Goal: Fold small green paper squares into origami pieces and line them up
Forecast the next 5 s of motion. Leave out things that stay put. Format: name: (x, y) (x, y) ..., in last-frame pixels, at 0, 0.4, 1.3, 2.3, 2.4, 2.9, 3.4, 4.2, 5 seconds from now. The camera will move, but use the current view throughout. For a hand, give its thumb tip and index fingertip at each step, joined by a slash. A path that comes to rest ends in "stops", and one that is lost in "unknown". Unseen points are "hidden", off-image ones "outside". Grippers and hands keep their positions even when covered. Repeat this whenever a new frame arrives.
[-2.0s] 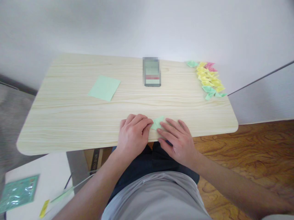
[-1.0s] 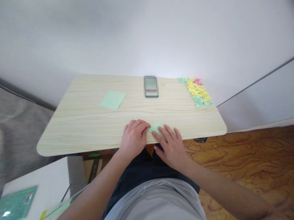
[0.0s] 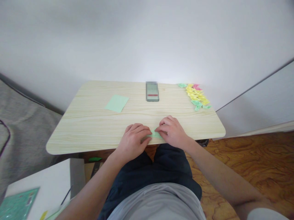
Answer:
left hand: (149, 138)/(153, 135) (151, 140)/(153, 137) (150, 134)/(152, 135) (149, 132)/(150, 133) (149, 133)/(150, 133) (147, 132)/(147, 133) (147, 132)/(152, 132) (152, 132)/(152, 133) (143, 134)/(151, 134)
right hand: (159, 131)/(156, 132) (158, 145)/(155, 136) (160, 133)/(158, 133) (160, 132)/(160, 132) (159, 131)/(160, 132) (159, 131)/(160, 132) (162, 131)/(160, 130) (163, 135)/(156, 133) (162, 140)/(157, 136)

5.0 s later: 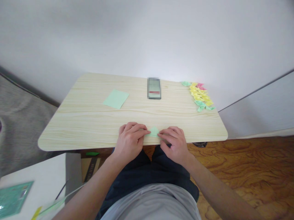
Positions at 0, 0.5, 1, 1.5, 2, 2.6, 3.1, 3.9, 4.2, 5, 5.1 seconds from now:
folded green origami paper: (154, 133) (153, 141) (156, 133) (156, 128) (156, 123) stops
left hand: (143, 134)/(151, 133) (144, 148)/(150, 147) (150, 133)/(151, 133) (153, 125)/(153, 123) (153, 121)/(153, 120) (151, 120)/(151, 121) (151, 123)/(152, 122) (153, 120)/(152, 120) (154, 122)/(153, 121) stops
right hand: (162, 140)/(158, 136) (163, 146)/(158, 148) (164, 131)/(162, 131) (160, 124)/(160, 124) (159, 120)/(159, 120) (161, 121)/(160, 120) (160, 120)/(160, 116) (160, 121)/(161, 119) (159, 121)/(159, 120) stops

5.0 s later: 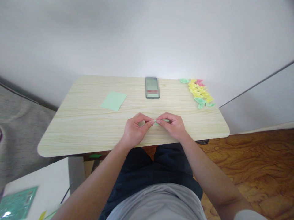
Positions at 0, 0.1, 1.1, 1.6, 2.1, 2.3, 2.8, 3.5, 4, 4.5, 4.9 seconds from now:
folded green origami paper: (155, 122) (155, 122) (155, 123) (154, 122) (155, 123) (155, 124) (153, 120) (152, 118) (155, 98) (151, 92) (148, 92)
left hand: (154, 122)/(153, 123) (154, 122)/(153, 123) (153, 121)/(152, 122) (151, 120)/(150, 120) (152, 120)/(150, 123) (153, 121)/(152, 124) (147, 117)/(146, 118) (150, 113)/(148, 115) (155, 102)/(153, 108) (150, 96)/(148, 103) (147, 94)/(147, 99)
right hand: (158, 122)/(157, 121) (158, 121)/(157, 121) (158, 122)/(155, 122) (159, 121)/(157, 122) (157, 122)/(156, 121) (157, 122)/(157, 123) (159, 120)/(158, 121) (153, 120)/(153, 122) (156, 98)/(156, 102) (155, 95)/(157, 101) (152, 96)/(154, 101)

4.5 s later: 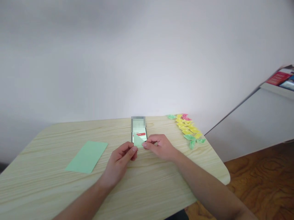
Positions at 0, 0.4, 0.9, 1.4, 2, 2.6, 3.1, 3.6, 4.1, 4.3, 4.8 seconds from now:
folded green origami paper: (138, 141) (135, 142) (139, 149) (139, 150) (140, 152) (139, 155) (140, 155) (140, 157) (141, 155) stops
right hand: (144, 146)/(146, 150) (140, 148)/(143, 152) (144, 147)/(143, 150) (143, 149)/(141, 151) (143, 150)/(142, 152) (143, 153)/(141, 155) (143, 154)/(143, 153) (143, 157)/(142, 156) (144, 154)/(143, 153) stops

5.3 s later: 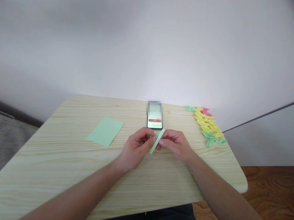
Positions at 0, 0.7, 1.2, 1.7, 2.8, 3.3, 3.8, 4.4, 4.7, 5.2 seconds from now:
folded green origami paper: (157, 141) (158, 142) (158, 141) (158, 140) (162, 143) (161, 144) (159, 140) (159, 139) (158, 140) (160, 136)
left hand: (157, 139)/(155, 139) (158, 139)/(156, 140) (159, 141)/(155, 139) (153, 138)/(157, 133) (156, 140)/(159, 136) (155, 140)/(157, 138) (154, 136)/(156, 135) (152, 138)/(152, 140) (152, 139)/(152, 140) (156, 140)/(155, 140)
right hand: (159, 142)/(157, 142) (159, 143)/(157, 144) (159, 142)/(158, 143) (160, 138)/(160, 139) (158, 141)/(157, 139) (158, 141)/(154, 140) (163, 138)/(158, 135) (158, 142)/(156, 136) (157, 142)/(155, 138) (161, 135)/(160, 132)

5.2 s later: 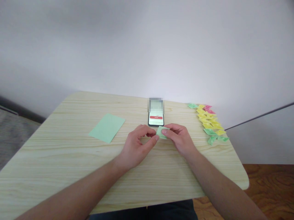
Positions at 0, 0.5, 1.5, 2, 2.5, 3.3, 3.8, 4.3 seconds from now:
left hand: (158, 137)/(156, 137) (157, 138)/(157, 137) (156, 137)/(155, 141) (154, 133)/(153, 138) (156, 133)/(156, 128) (158, 139)/(159, 134) (157, 136)/(158, 132) (157, 134)/(156, 134)
right hand: (162, 132)/(162, 129) (161, 134)/(161, 132) (161, 136)/(160, 134) (162, 134)/(161, 127) (162, 137)/(162, 123) (162, 134)/(163, 126) (163, 132)/(162, 127) (163, 135)/(161, 133)

